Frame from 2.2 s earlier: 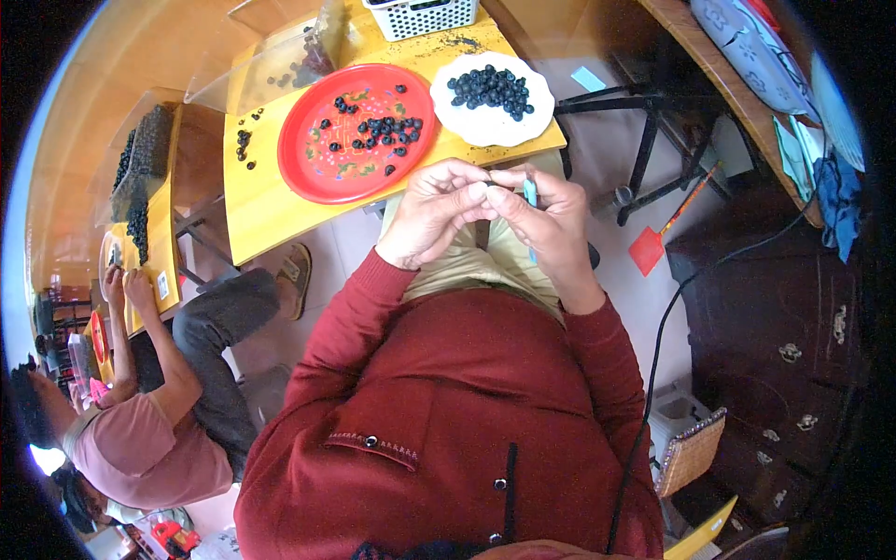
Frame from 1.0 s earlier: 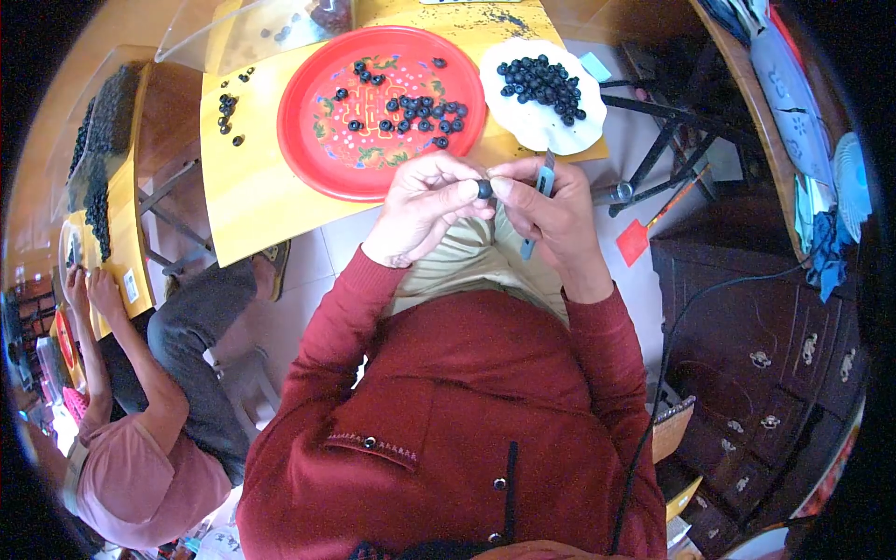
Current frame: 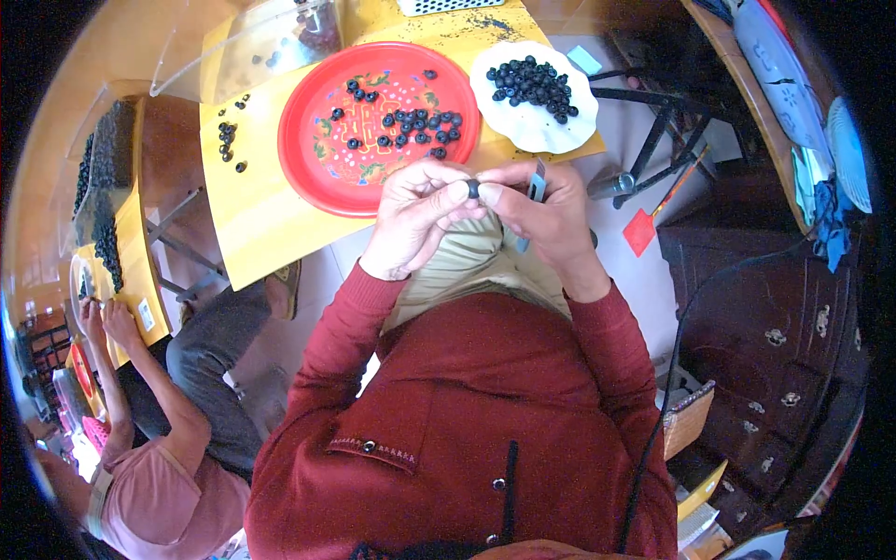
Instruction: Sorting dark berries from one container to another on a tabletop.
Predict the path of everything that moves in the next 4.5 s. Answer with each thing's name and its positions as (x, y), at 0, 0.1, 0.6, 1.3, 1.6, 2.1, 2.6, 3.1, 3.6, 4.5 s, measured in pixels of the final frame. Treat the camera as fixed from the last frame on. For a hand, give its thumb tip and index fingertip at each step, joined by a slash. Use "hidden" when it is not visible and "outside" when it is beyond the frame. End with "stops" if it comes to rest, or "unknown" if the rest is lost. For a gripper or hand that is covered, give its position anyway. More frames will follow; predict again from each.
light blue utility knife: (532, 203) (534, 206) (539, 222) (582, 261) (594, 267) (607, 272) (618, 275) (621, 266) (631, 227) (631, 248)
dark berry: hidden hidden hidden hidden hidden hidden hidden (569, 138) (578, 178) (599, 226)
left hand: (453, 188)/(463, 179) (458, 192)/(467, 182) (461, 191)/(461, 183) (463, 124)/(465, 112) (552, 124)/(561, 113) (543, 121)/(548, 116) (533, 118)/(537, 112) (565, 129)/(565, 127) (566, 173)/(573, 164) (588, 229)/(585, 212)
right hand: (492, 190)/(479, 181) (496, 192)/(483, 186) (503, 212)/(490, 208) (558, 245)/(549, 236) (572, 252)/(565, 241) (590, 256)/(584, 248) (603, 258)/(597, 250) (606, 246)/(600, 237) (611, 215)/(604, 195) (602, 241)/(602, 214)

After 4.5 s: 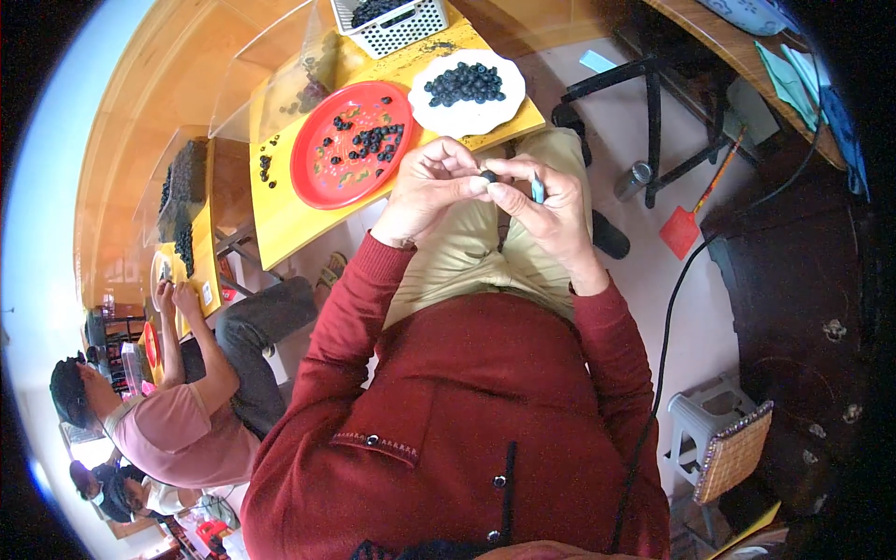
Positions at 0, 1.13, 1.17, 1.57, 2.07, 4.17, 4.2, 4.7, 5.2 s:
light blue utility knife: (538, 195) (542, 196) (538, 196) (521, 202) (531, 204) (566, 231) (566, 232) (554, 236) (560, 246)
dark berry: (489, 178) (490, 180) (490, 180) (499, 182) (506, 185) (521, 214) (521, 217) (388, 147) hidden
left hand: (477, 182)/(469, 168) (487, 192)/(462, 182) (487, 191)/(461, 181) (491, 192)/(469, 183) (501, 196)/(469, 187) (512, 223)/(478, 214) (513, 225)/(478, 216) (387, 155)/(378, 156) (417, 115)/(411, 103)
right hand: (494, 191)/(488, 166) (511, 194)/(511, 179) (511, 196)/(511, 181) (502, 205)/(505, 182) (514, 207)/(514, 188) (534, 209)/(528, 219) (537, 210)/(530, 223) (525, 218)/(520, 226) (535, 229)/(530, 238)

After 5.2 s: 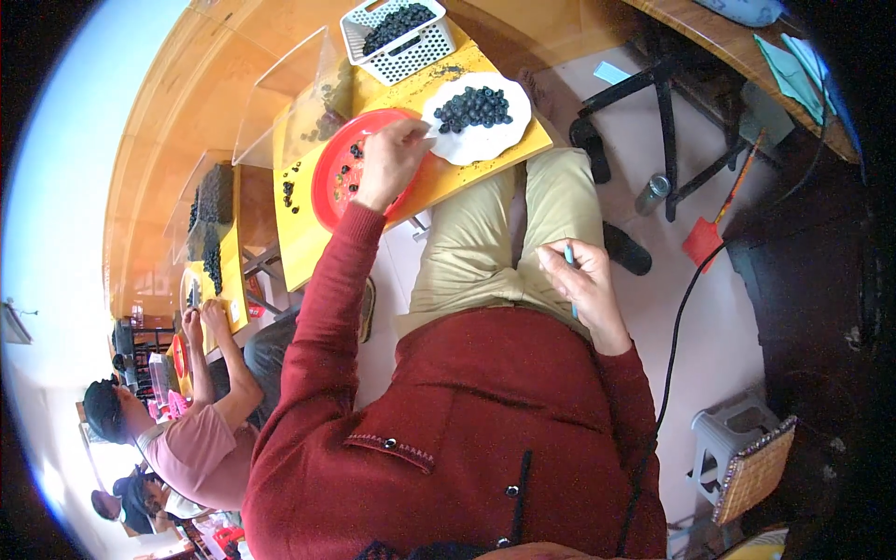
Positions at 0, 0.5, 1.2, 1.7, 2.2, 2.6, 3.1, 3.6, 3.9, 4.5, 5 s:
light blue utility knife: (570, 269) (582, 274) (577, 267) (564, 245) (516, 208) (469, 175) (465, 177) (489, 164) (492, 177) (516, 177) (547, 203)
dark berry: hidden hidden (471, 135) (450, 146) (451, 160) (449, 163) (450, 170) (448, 172) (464, 175) (469, 184) hidden
left hand: (427, 143)/(422, 130) (457, 135)/(456, 125) (463, 145)/(467, 132) (436, 153)/(441, 143) (438, 167)/(445, 160) (437, 168)/(446, 157) (438, 174)/(447, 162) (436, 176)/(445, 170) (447, 179)/(459, 169) (457, 187)/(464, 177) (406, 155)/(403, 149)
right hand: (544, 252)/(540, 261) (558, 258)/(553, 264) (553, 250)/(551, 259) (543, 231)/(540, 228) (497, 183)/(500, 157) (464, 180)/(465, 159) (462, 182)/(462, 162) (484, 167)/(485, 152) (469, 181)/(475, 159) (496, 177)/(490, 185) (528, 203)/(521, 205)

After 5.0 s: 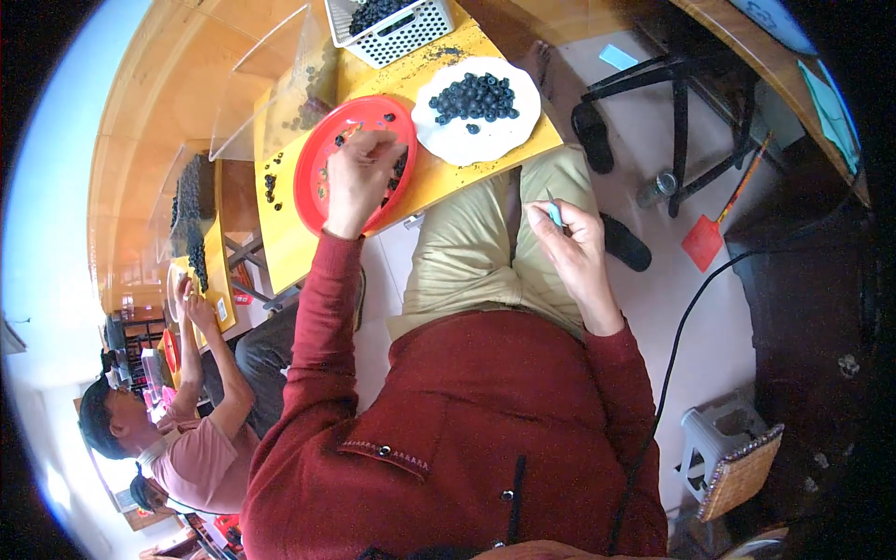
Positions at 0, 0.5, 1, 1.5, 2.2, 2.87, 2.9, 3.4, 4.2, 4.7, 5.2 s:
light blue utility knife: (554, 214) (574, 231) (574, 226) (559, 210) (524, 193) (534, 197) (534, 196) (554, 198) (561, 213) (574, 234) (587, 240)
dark berry: (473, 129) (473, 126) (480, 132) (475, 150) (496, 170) (506, 175) (506, 175) (519, 185) (372, 142) hidden hidden
left hand: (397, 151)/(393, 143) (471, 134)/(470, 125) (475, 140)/(478, 129) (458, 153)/(468, 140) (480, 171)/(492, 157) (488, 173)/(500, 164) (489, 173)/(500, 163) (498, 184)/(508, 174) (368, 145)/(365, 139) (432, 125)/(427, 111) (454, 133)/(451, 119)
right hand: (534, 214)/(526, 214) (552, 229)/(545, 229) (553, 223)/(546, 223) (537, 206)/(533, 200) (515, 197)/(518, 170) (522, 200)/(521, 172) (523, 200)/(521, 172) (530, 194)/(534, 170) (535, 207)/(531, 216) (551, 226)/(549, 235) (568, 231)/(561, 243)

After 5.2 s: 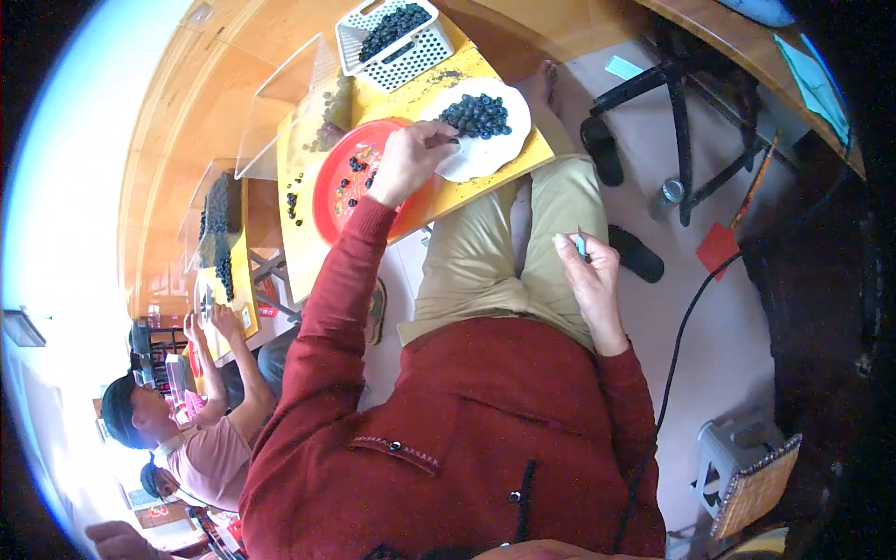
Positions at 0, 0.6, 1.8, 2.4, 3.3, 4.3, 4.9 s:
light blue utility knife: (581, 246) (572, 232) (482, 218) (492, 217) (542, 227) (574, 255) (573, 255)
dark berry: (455, 140) (456, 159) (460, 208) (461, 216) (397, 169) hidden hidden
left hand: (454, 151)/(451, 138) (442, 167)/(449, 152) (450, 216)/(450, 202) (451, 225)/(450, 213) (392, 174)/(394, 168) (468, 145)/(470, 131) (471, 161)/(477, 149)
right hand: (561, 239)/(556, 251) (550, 226)/(547, 237) (476, 222)/(477, 203) (480, 224)/(485, 205) (517, 226)/(514, 231) (550, 248)/(546, 252) (548, 250)/(544, 253)

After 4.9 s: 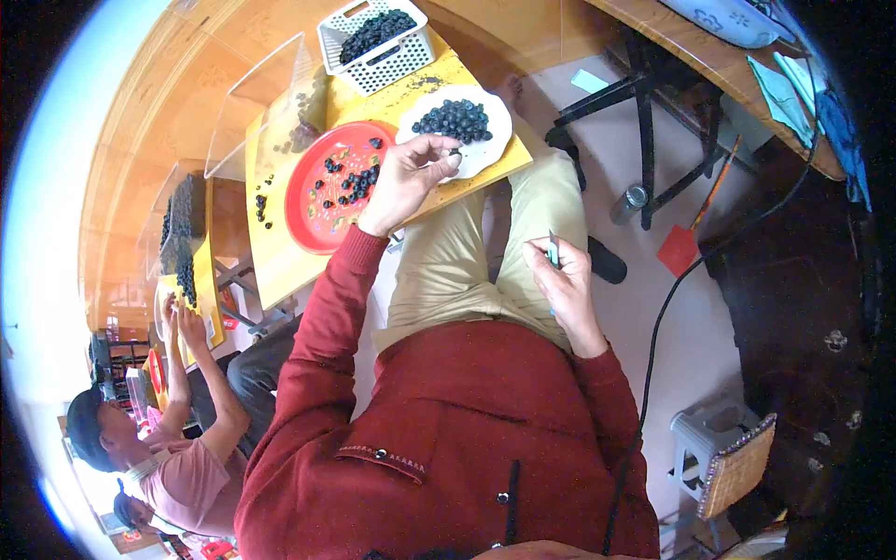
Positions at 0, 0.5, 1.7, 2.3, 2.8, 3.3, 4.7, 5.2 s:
light blue utility knife: (553, 253) (563, 255) (512, 213) (493, 211) (506, 211) (535, 198) (545, 240) (538, 238)
dark berry: (455, 153) (469, 169) (469, 193) (478, 197) (488, 197) (485, 200) hidden hidden
left hand: (454, 164)/(460, 152) (462, 175)/(466, 163) (455, 198)/(471, 187) (462, 197)/(477, 187) (475, 197)/(486, 189) (471, 200)/(484, 191) (424, 146)/(420, 136) (434, 156)/(433, 146)
right hand: (530, 249)/(525, 253) (538, 249)/(535, 251) (483, 207)/(486, 198) (484, 215)/(492, 189) (497, 217)/(505, 192) (525, 201)/(528, 184) (522, 231)/(518, 237) (516, 230)/(510, 237)

